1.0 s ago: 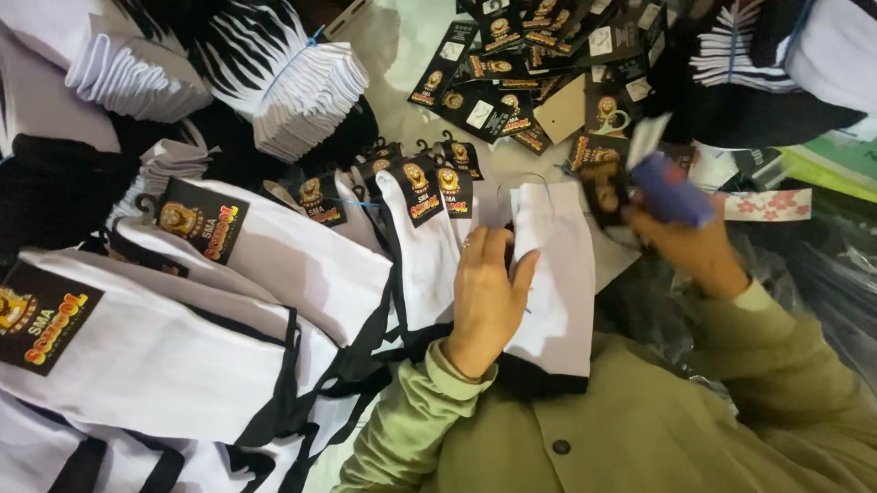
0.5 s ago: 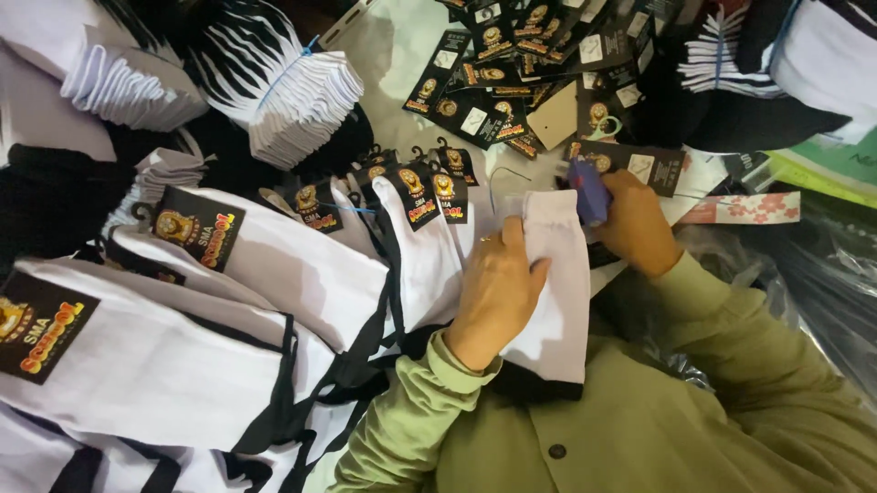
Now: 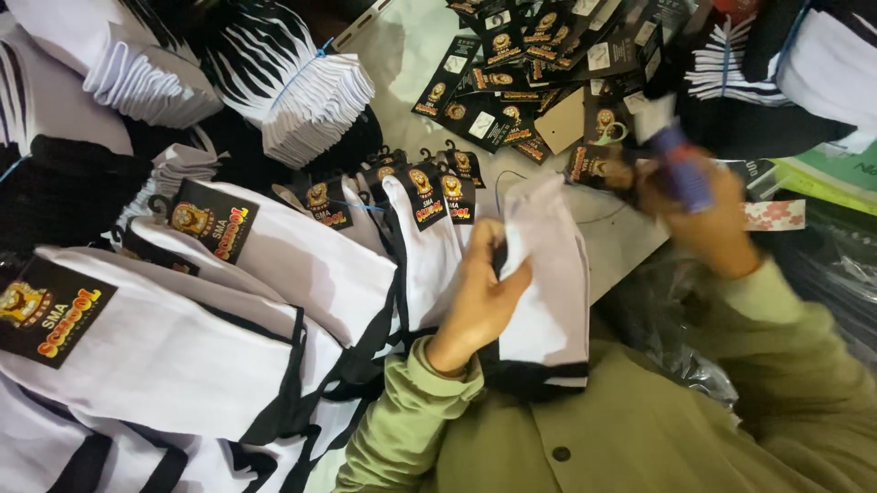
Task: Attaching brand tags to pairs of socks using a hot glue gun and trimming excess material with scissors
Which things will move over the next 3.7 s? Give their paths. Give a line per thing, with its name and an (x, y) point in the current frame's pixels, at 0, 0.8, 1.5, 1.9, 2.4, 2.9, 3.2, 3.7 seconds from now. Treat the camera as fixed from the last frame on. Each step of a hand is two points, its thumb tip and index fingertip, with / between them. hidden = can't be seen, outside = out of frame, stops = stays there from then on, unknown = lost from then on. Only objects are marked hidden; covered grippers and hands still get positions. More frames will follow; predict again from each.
purple tagging gun: (678, 167) (674, 227) (601, 266) (585, 253) (613, 255) (720, 231) (737, 140) (630, 146)
pair of white socks with black soles: (543, 277) (562, 303) (516, 287) (532, 286) (533, 296) (500, 278) (434, 263) (424, 237)
black SMA School brand tag: (655, 185) (587, 261) (508, 211) (525, 197) (518, 206) (470, 200) (406, 178) (418, 177)
black SMA School brand tag: (610, 168) (610, 168) (610, 168) (610, 168) (610, 168) (610, 168) (610, 168) (601, 137)
left hand: (531, 261)/(513, 243) (558, 284)/(545, 230) (488, 239)/(479, 223) (506, 249)/(493, 224) (525, 257)/(551, 233) (449, 247)/(413, 220) (396, 203)/(370, 164) (500, 237)/(482, 229)
right hand: (656, 194)/(653, 170) (612, 247)/(616, 189) (567, 272)/(576, 251) (553, 262)/(558, 249) (571, 252)/(572, 254) (691, 250)/(665, 225) (684, 158)/(705, 171) (633, 165)/(640, 152)

